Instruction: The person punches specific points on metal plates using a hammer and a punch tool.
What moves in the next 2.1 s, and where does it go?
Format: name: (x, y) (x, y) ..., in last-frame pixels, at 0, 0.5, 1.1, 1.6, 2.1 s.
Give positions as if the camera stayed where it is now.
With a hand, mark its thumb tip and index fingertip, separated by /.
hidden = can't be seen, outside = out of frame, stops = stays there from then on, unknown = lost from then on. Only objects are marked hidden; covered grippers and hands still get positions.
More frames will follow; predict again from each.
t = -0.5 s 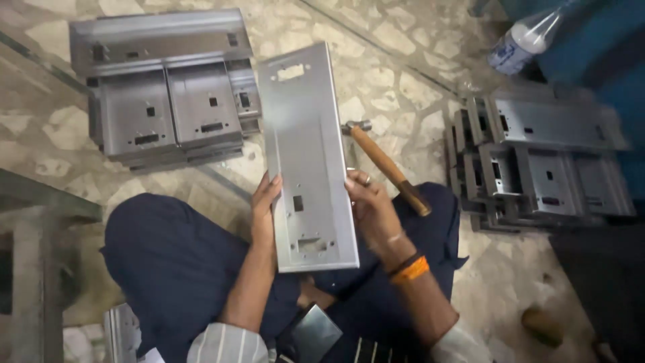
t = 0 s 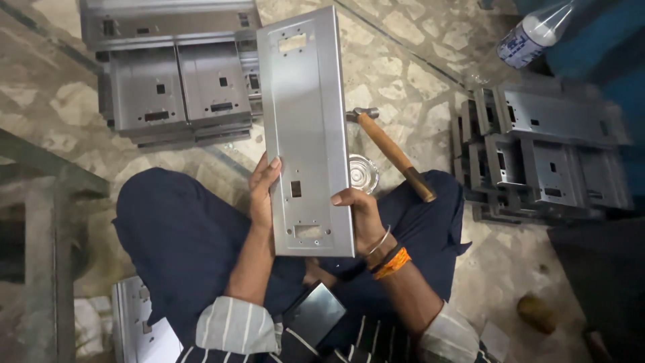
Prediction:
long metal plate with cutouts: (305, 136) (302, 137) (280, 113) (188, 27) (199, 26)
left hand: (276, 164)/(284, 144) (270, 164)/(280, 148) (260, 151)/(262, 128) (242, 140)/(248, 125) (254, 138)/(262, 124)
right hand: (339, 197)/(312, 192) (335, 199)/(307, 198) (306, 90)/(294, 95) (204, 40)/(212, 29) (196, 60)/(197, 50)

